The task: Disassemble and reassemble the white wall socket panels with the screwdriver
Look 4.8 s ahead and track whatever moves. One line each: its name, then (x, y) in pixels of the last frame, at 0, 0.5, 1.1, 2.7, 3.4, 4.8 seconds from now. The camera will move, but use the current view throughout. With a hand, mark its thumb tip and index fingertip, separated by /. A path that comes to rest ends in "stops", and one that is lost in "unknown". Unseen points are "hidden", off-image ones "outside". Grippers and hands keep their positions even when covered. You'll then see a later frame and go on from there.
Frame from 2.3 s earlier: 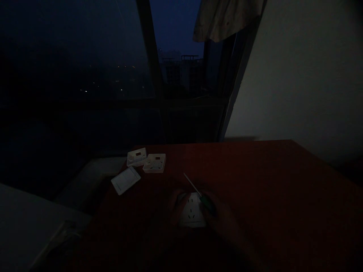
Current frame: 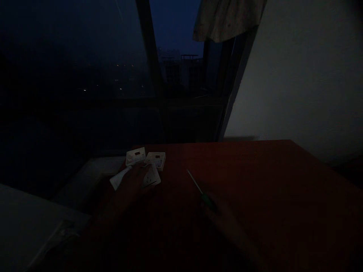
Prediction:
green-handled screwdriver: (202, 193) (202, 194) (202, 194) (166, 176) (169, 171) (169, 171)
left hand: (151, 184)/(151, 166) (150, 185)/(152, 167) (150, 185)/(152, 167) (161, 204)/(161, 194) (203, 199)/(207, 198) (199, 198)/(203, 199)
right hand: (204, 205)/(201, 196) (203, 205)/(201, 196) (203, 206)/(200, 197) (178, 189)/(174, 175) (205, 186)/(197, 186) (203, 191)/(195, 188)

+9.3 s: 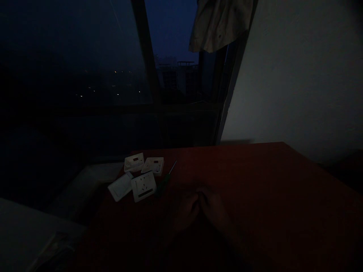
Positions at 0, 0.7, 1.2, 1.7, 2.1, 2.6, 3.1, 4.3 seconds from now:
green-handled screwdriver: (168, 175) (168, 175) (169, 175) (173, 176) (180, 176) (200, 180) (203, 177) (200, 179)
left hand: (198, 204)/(201, 205) (197, 203)/(202, 204) (167, 182)/(165, 179) (173, 187)/(170, 178) (180, 189)/(180, 183) (201, 206)/(201, 186) (159, 172)/(162, 158) (146, 191)/(148, 171)
right hand: (202, 195)/(193, 194) (202, 195)/(193, 194) (200, 195)/(193, 194) (200, 195)/(193, 194) (199, 194)/(192, 193) (201, 188)/(198, 191) (202, 186)/(201, 190) (200, 188)/(200, 192)

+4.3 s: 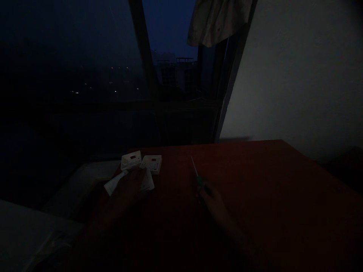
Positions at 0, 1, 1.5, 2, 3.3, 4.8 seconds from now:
green-handled screwdriver: (198, 177) (199, 177) (198, 177) (200, 176) (224, 190) hidden
white five-hole socket panel: (142, 181) (184, 204) (185, 205) (182, 204) (182, 204) (188, 208)
white socket mounting box: (151, 164) (151, 164) (151, 164) (151, 164) (211, 194) (212, 195)
left hand: (144, 190)/(146, 170) (185, 221)/(186, 186) (188, 227)/(190, 187) (157, 179)/(159, 167) (204, 204)/(209, 199) (192, 224)/(189, 192)
right hand: (198, 186)/(198, 190) (199, 186)/(199, 190) (199, 186)/(198, 190) (200, 186)/(200, 188) (226, 201)/(221, 191) unknown

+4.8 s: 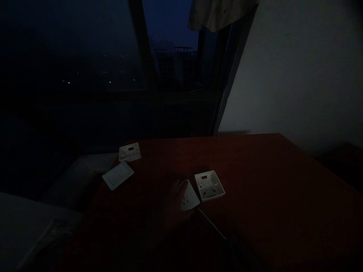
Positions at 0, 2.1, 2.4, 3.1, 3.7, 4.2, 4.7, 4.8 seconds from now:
green-handled screwdriver: hidden hidden hidden hidden (222, 220) (223, 208) stops
white square socket cover frame: hidden hidden hidden (186, 192) (181, 173) stops
left hand: (189, 211)/(187, 182) (191, 211)/(187, 182) (190, 212)/(187, 182) (187, 204)/(186, 177) (176, 181)/(186, 163) (190, 210)/(188, 183) (185, 215)/(189, 189) (184, 215)/(189, 190)

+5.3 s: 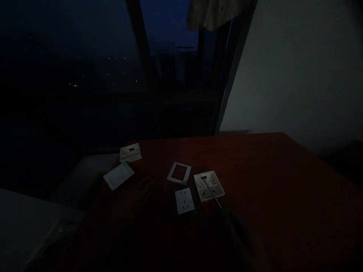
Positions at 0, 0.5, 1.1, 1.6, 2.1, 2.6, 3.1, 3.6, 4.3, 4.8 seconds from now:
green-handled screwdriver: (222, 209) (222, 206) (221, 207) (222, 208) (221, 208) (221, 207) (233, 189) (220, 184) (217, 186) (216, 186)
white five-hole socket panel: (184, 201) (184, 201) (184, 201) (184, 201) (184, 201) (184, 200) (192, 188) (207, 186) (203, 189) (203, 189)
white socket mounting box: (209, 186) (209, 186) (209, 186) (209, 186) (209, 186) (209, 186) (209, 186) (209, 190) (205, 193) (205, 193)
right hand: (227, 219)/(224, 210) (227, 218)/(223, 208) (226, 218)/(223, 209) (226, 218)/(223, 208) (226, 218)/(223, 209) (226, 219)/(223, 209) (236, 197)/(230, 192) (223, 188)/(217, 188) (221, 192)/(215, 188) (220, 193)/(215, 188)

